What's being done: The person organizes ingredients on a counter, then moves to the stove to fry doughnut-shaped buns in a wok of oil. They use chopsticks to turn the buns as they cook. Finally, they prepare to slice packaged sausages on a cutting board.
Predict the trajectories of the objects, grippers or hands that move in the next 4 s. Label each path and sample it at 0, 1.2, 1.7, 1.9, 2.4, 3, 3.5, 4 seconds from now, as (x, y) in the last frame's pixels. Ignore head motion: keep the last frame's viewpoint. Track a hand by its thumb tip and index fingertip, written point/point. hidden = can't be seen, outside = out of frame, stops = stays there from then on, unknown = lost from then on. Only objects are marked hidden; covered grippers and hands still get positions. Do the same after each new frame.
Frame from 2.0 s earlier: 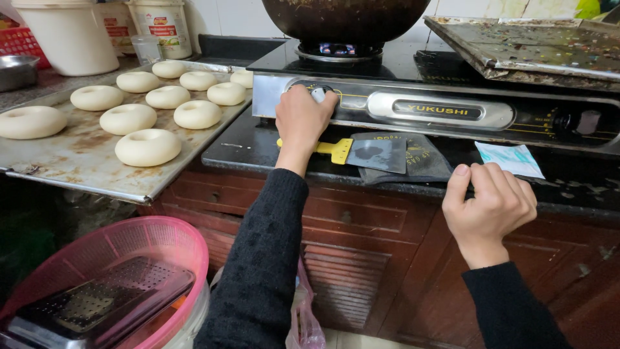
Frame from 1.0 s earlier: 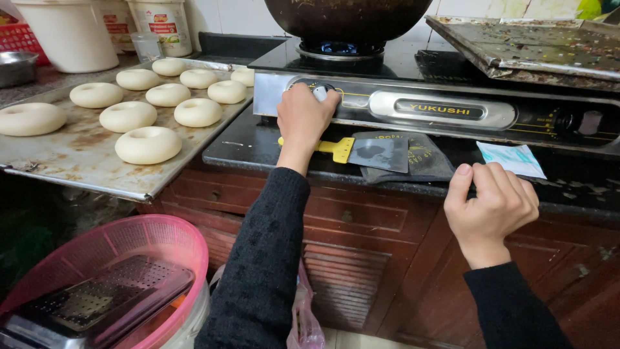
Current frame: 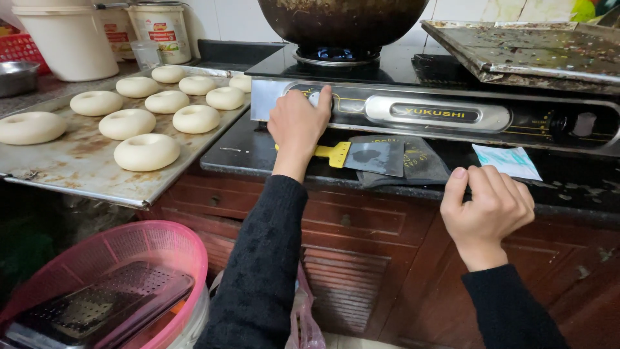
stove control knob: (313, 98) (324, 91) stops
left hand: (327, 86)/(305, 110) (436, 98)/(411, 120) unknown
right hand: (468, 166)/(469, 196) (469, 198)/(462, 191) outside outside unknown

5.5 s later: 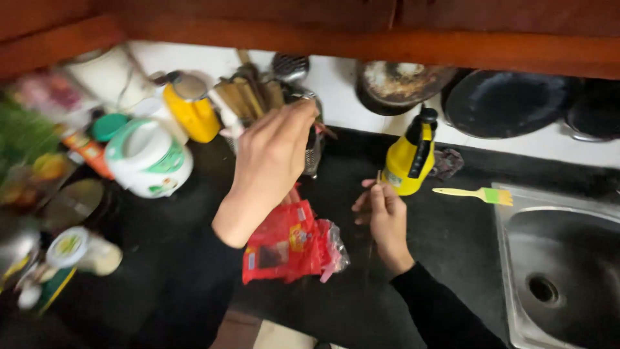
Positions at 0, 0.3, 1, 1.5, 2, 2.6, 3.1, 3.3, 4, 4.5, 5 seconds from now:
pair of wooden chopsticks: (376, 208) (318, 342) outside outside outside outside outside outside outside stops
left hand: (315, 120)/(317, 111) (293, 248)/(297, 225) outside outside outside outside outside outside outside outside unknown
right hand: (379, 187)/(363, 186) (326, 252)/(310, 249) outside outside outside outside outside outside outside outside outside

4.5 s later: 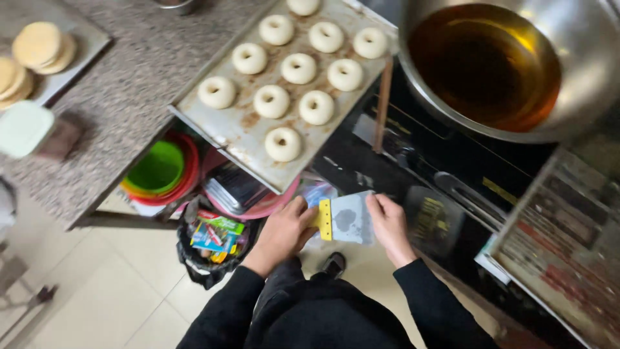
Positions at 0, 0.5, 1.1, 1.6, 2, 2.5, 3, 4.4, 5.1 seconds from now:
yellow-handled metal scraper: (331, 219) (232, 176) (228, 165) (232, 163) (239, 165) (252, 161) (248, 146) (287, 142) (256, 137)
ring-shaped dough bun: (283, 144) (283, 144) (283, 144) (282, 142) (282, 141) (284, 137) (278, 97) (478, 41) (444, 15)
left hand: (314, 230)/(316, 212) (226, 199)/(215, 184) (216, 186)/(218, 171) (223, 186)/(223, 169) (231, 189)/(231, 172) (245, 184)/(244, 166) (243, 170)/(241, 154) (274, 168)/(272, 147) (247, 161)/(245, 144)
right hand: (371, 200)/(367, 201) (306, 172)/(307, 173) (276, 161)/(284, 143) (277, 164)/(284, 143) (278, 161)/(284, 143) (279, 151)/(289, 138) (280, 106)/(287, 98) (470, 44)/(485, 35) outside

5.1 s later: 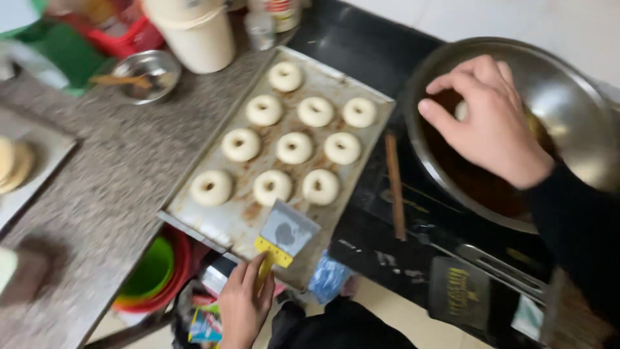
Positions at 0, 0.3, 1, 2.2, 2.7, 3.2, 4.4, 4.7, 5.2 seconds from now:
yellow-handled metal scraper: (278, 246) (208, 249) (186, 246) (192, 238) (229, 234) (275, 227) (285, 234) (258, 234) (233, 242)
ring-shaped dough bun: (210, 188) (210, 188) (210, 189) (212, 171) (285, 146) (515, 128) (523, 145) (531, 135) (531, 135)
left hand: (270, 273)/(264, 254) (207, 274)/(199, 258) (184, 271)/(177, 255) (188, 264)/(183, 247) (221, 259)/(215, 240) (268, 253)/(259, 235) (281, 260)/(272, 243) (254, 260)/(246, 243) (225, 266)/(222, 250)
right hand: (425, 107)/(430, 91) (280, 181)/(285, 165) (214, 209)/(214, 190) (214, 176)/(222, 170) (299, 158)/(300, 136) (524, 119)/(519, 134) (511, 131)/(528, 128) (432, 133)/(437, 126) (273, 212)/(278, 199)

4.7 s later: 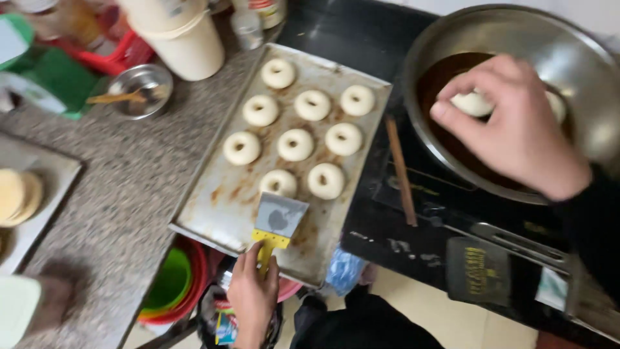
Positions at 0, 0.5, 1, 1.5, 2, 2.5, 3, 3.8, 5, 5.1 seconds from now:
yellow-handled metal scraper: (273, 233) (249, 243) (250, 242) (257, 232) (256, 231) (261, 224) (285, 223) (291, 228) (288, 227) (286, 227)
ring-shaped dough bun: (278, 185) (278, 185) (278, 185) (274, 187) (278, 176) (320, 152) (518, 123) (520, 145) (537, 152) (537, 152)
left hand: (272, 259)/(262, 243) (244, 267)/(239, 251) (243, 265)/(241, 251) (254, 255)/(251, 240) (252, 257)/(248, 241) (256, 251)/(251, 231) (278, 247)/(273, 229) (287, 251)/(280, 234) (280, 252)/(278, 234) (279, 251)/(276, 235)
right hand: (440, 110)/(444, 102) (285, 209)/(288, 195) (278, 208)/(282, 191) (279, 207)/(284, 191) (279, 187)/(289, 175) (332, 166)/(332, 148) (526, 113)/(543, 130) (514, 155)/(527, 150) (320, 201)/(328, 186) (320, 200)/(328, 185)

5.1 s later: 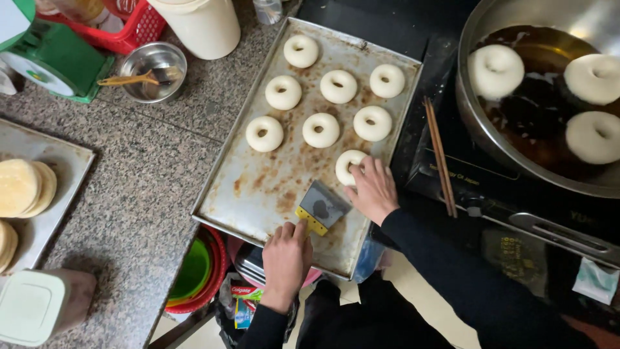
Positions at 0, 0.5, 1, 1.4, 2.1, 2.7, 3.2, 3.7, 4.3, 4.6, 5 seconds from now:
yellow-handled metal scraper: (314, 216) (318, 211) (325, 207) (320, 209) (335, 203) (337, 211) (335, 211) (287, 198) (245, 195) (237, 195) (238, 190)
ring-shaped dough bun: (352, 168) (349, 167) (351, 161) (341, 152) (590, 48) (537, 48) (534, 50) (568, 38) hidden hidden hidden
left hand: (307, 241)/(304, 224) (313, 235)/(310, 218) (321, 229)/(317, 213) (316, 231)/(310, 214) (328, 227)/(324, 209) (332, 236)/(328, 217) (329, 235)/(325, 218) (284, 224)/(278, 207) (242, 220)/(236, 204) (236, 219)/(229, 203) (237, 213)/(232, 199)
right hand: (346, 188)/(354, 172) (346, 188)/(354, 175) (344, 176)/(354, 163) (341, 158)/(343, 155) (584, 46)/(580, 56) (527, 54)/(537, 52) (521, 56)/(536, 44) (410, 58)/(417, 41) (269, 145)/(271, 131) (264, 153)/(267, 135) (264, 153)/(265, 136)

